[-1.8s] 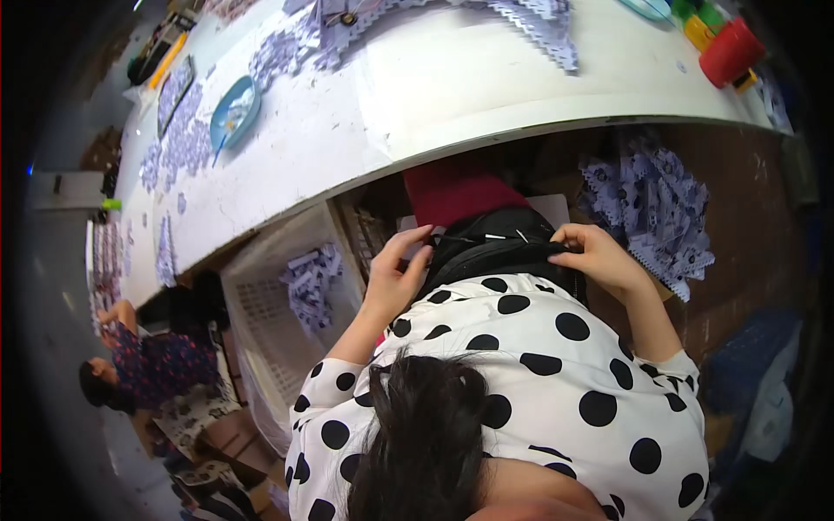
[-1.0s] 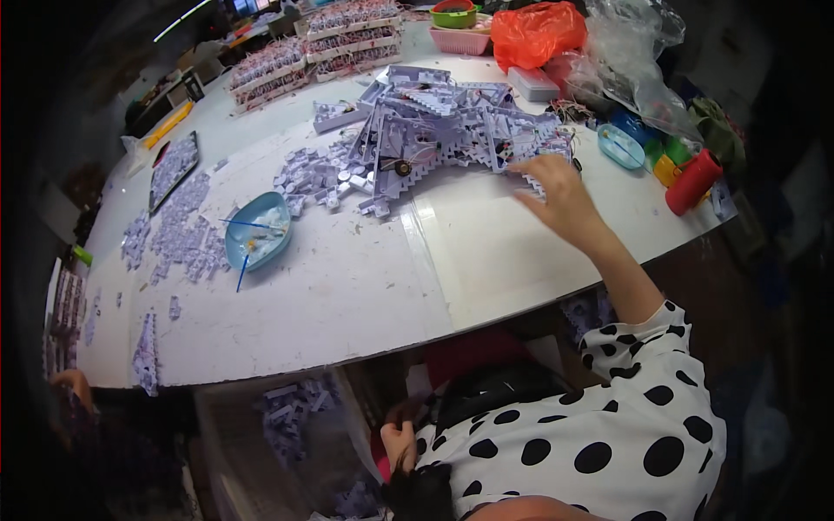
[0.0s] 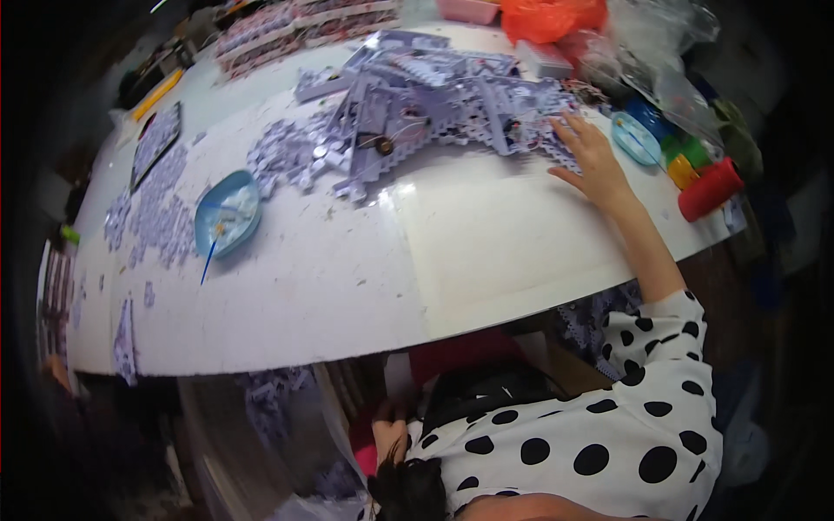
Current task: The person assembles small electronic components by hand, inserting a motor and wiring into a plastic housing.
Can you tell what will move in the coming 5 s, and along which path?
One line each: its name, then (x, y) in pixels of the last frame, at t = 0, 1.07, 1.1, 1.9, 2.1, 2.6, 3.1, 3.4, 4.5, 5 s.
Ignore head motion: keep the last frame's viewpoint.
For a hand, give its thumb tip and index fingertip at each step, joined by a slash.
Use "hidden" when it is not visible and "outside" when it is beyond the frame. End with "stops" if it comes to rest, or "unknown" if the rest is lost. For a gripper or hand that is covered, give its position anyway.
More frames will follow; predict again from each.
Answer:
lavender triangular housing with speaker and wires: (388, 128) (388, 128) (388, 128) (363, 125) (336, 129) (432, 199) (424, 201) stops
lavender serrated housing shell: hidden hidden hidden hidden hidden (425, 62) (446, 64) (434, 42) hidden (272, 84)
left hand: (403, 406)/(405, 397) (355, 255)/(348, 229) (358, 212)/(347, 186) (345, 123)/(346, 133) (313, 127)/(320, 135) (424, 201)/(390, 202) (401, 82)/(436, 58) (393, 62)/(405, 45) (288, 80)/(289, 70) (368, 100)/(348, 106)
right hand: (555, 170)/(551, 123) (454, 205)/(433, 168) (450, 199)/(431, 163) (438, 186)/(454, 136) (450, 168)/(473, 121) (466, 200)/(467, 164) (429, 263)/(412, 206) (426, 267)/(413, 209) (429, 271)/(411, 205) (425, 273)/(405, 207)

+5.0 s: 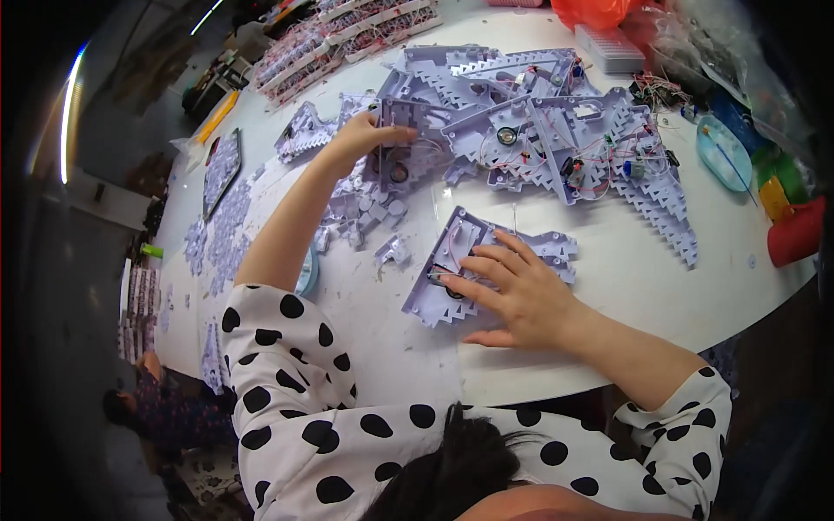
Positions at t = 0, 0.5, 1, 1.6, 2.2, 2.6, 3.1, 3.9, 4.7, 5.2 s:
lavender triangular housing with speaker and wires: (408, 146) (290, 117) (335, 120) (300, 129) stops
lavender triangular housing with red wires: (440, 72) (440, 72) (440, 72) (440, 72) (432, 46) (407, 42) (443, 56) (480, 38) outside (430, 399)
left hand: (410, 133)/(395, 136) (276, 106)/(282, 116) (331, 87)/(301, 84) (428, 64)/(397, 83) (402, 35)/(403, 43) (370, 34)/(373, 40) (412, 47)/(404, 54) (468, 35)/(444, 33) outside (381, 208)/(384, 195)
right hand: (470, 338)/(445, 279) (469, 340)/(446, 280) (475, 333)/(458, 270) (467, 336)/(449, 277) (466, 332)/(445, 274) (467, 330)/(447, 272) (465, 332)/(444, 274) (463, 334)/(450, 274) (565, 169)/(651, 117) (439, 232)/(438, 170)

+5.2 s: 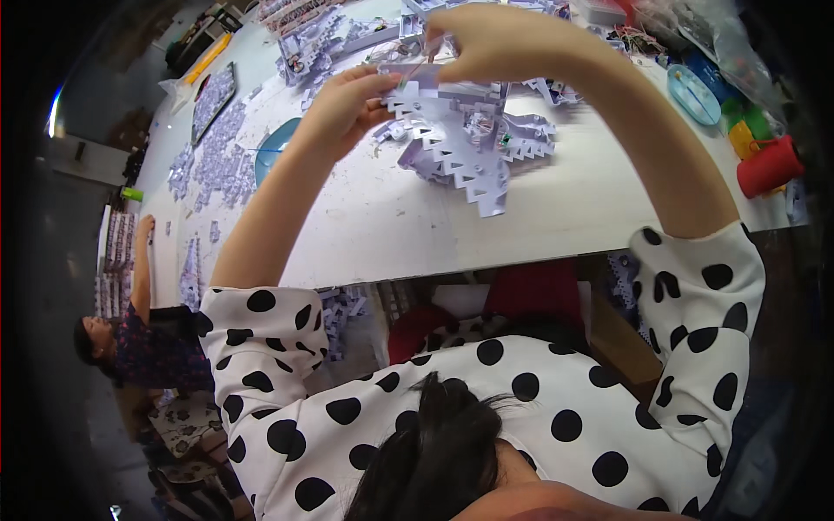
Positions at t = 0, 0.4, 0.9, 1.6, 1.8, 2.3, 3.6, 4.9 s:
lavender triangular housing with speaker and wires: (489, 143) (489, 143) (460, 141) (321, 35) (274, 62) (275, 91) stops
lavender triangular housing with red wires: (450, 130) (405, 73) (282, 92) (396, 229) (386, 223) stops
lavender triangular housing shell: hidden hidden (434, 1) (434, 1) (434, 1) (434, 1) outside (384, 6)
small silver motor with blue cap: hidden (391, 48) (262, 79) (389, 211) (378, 204) stops
left hand: (388, 78)/(390, 75) (326, 82)/(333, 80) (227, 132)/(233, 128) (336, 230)/(329, 218) (334, 237)/(321, 226) stops
right hand: (446, 70)/(444, 43) (516, 64)/(515, 22) (508, 162)/(471, 106) (355, 54)/(343, 9) (297, 73)/(284, 37) (288, 107)/(287, 71) (399, 13)/(394, 6) (388, 5)/outside

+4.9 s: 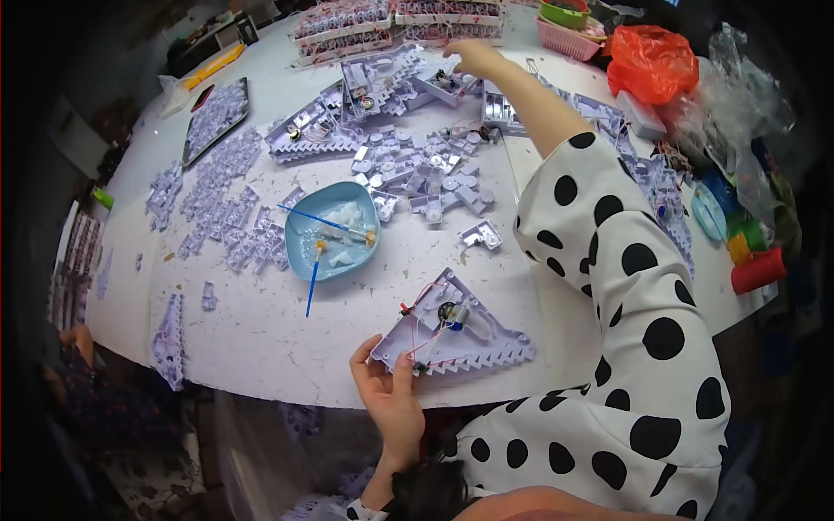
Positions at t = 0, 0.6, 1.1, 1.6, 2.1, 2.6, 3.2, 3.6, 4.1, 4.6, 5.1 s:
lavender triangular housing with red wires: (450, 332) (450, 333) (442, 331) (440, 332) (442, 334) (442, 334) (429, 335) (423, 332) (418, 340) (396, 352) (410, 335)
glossy lavender triangular housing: (500, 107) (515, 107) (522, 98) (506, 92) (498, 94) (510, 103) stops
lavender wired triangular housing: hidden hidden hidden hidden hidden (576, 104) (576, 104) (578, 94) (639, 109) (636, 136) (636, 136)
small silver motor with blue cap: (459, 318) (457, 320) (447, 317) (444, 319) (447, 322) (447, 323) (429, 321) (421, 317) (412, 327) (386, 338) (405, 314)
small round black speaker: (447, 311) (446, 313) (437, 309) (434, 311) (436, 315) (437, 315) (421, 314) (413, 311) (407, 320) (381, 332) (399, 308)
left hand: (402, 355)/(376, 335) (399, 355)/(372, 333) (394, 353)/(367, 335) (390, 355)/(363, 337) (393, 360)/(365, 340) (393, 360)/(365, 340) (377, 356)/(355, 338) (372, 356)/(352, 338) (366, 361)/(347, 344) (343, 380)/(324, 365) (355, 356)/(337, 340)
right hand: (449, 66)/(444, 54) (552, 134)/(537, 100) (539, 119)/(527, 90) (512, 100)/(500, 86) (487, 115)/(493, 69) (524, 70)/(525, 46) (557, 123)/(547, 106) (547, 98)/(542, 77) (606, 80)/(608, 64) (562, 101)/(554, 78) (624, 175)/(622, 152)

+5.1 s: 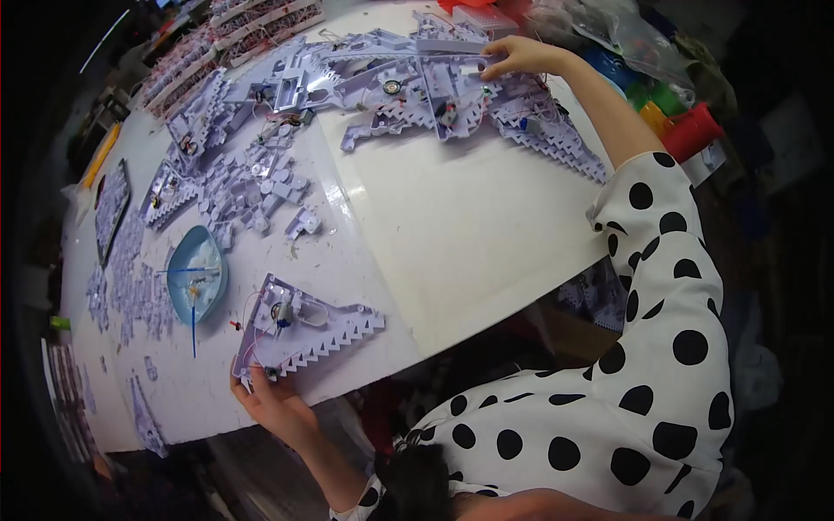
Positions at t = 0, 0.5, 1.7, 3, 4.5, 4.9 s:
lavender triangular housing with red wires: (297, 331) (300, 315) (299, 319) (372, 262) (473, 218) (473, 218)
lavender triangular housing with circuit board: (456, 94) (512, 91) (465, 15) (530, 85) stops
small silver motor with blue cap: (285, 314) (289, 297) (289, 302) (361, 243) (354, 293) (371, 296)
small round black speaker: (278, 310) (282, 294) (281, 300) hidden (355, 274) (390, 290)
left hand: (251, 368)/(237, 357) (254, 354)/(241, 342) (255, 357)/(242, 348) (317, 295)/(302, 282) (358, 301)/(345, 281) (371, 311)/(360, 288)
right hand: (483, 85)/(482, 62) (543, 91)/(549, 84) (489, 12)/(490, 18) (453, 296)/(443, 242) (459, 290)/(464, 249) (396, 310)/(373, 283)

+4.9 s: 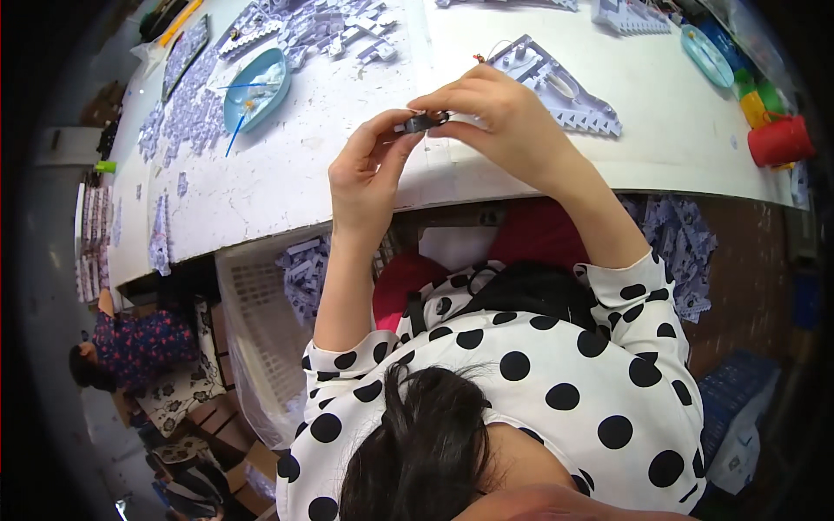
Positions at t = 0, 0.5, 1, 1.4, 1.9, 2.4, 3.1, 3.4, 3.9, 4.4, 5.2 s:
small silver motor with blue cap: (416, 124) (418, 127) (420, 137) (424, 141) (444, 128) (468, 130) (466, 130) (466, 133) (412, 151) stops
small round black speaker: (437, 117) (540, 73) stops
small lavender motor casing: hidden hidden hidden hidden hidden hidden (219, 148) (245, 169) (402, 159) stops
blue-handled brush: (236, 134) (236, 134) (236, 134) (236, 134) (236, 134) (236, 134) (236, 134) (236, 134) (236, 134) (236, 134) (228, 104)
left hand: (411, 138)/(406, 113) (422, 144)/(409, 124) (418, 150)/(401, 130) (413, 153)/(401, 128) (380, 63)/(377, 37) (263, 51)/(258, 43) (230, 146)/(219, 138) (245, 185)/(238, 176) (403, 177)/(392, 142) (283, 152)/(278, 161) (209, 87)/(217, 100)
right hand: (437, 138)/(421, 102) (470, 127)/(468, 104) (437, 139)/(437, 108) (444, 145)/(428, 116) (461, 142)/(456, 117) (482, 144)/(479, 122) (481, 145)/(476, 125) (483, 146)/(478, 127) (435, 157)/(420, 142) (437, 154)/(442, 151) (433, 155)/(433, 150)

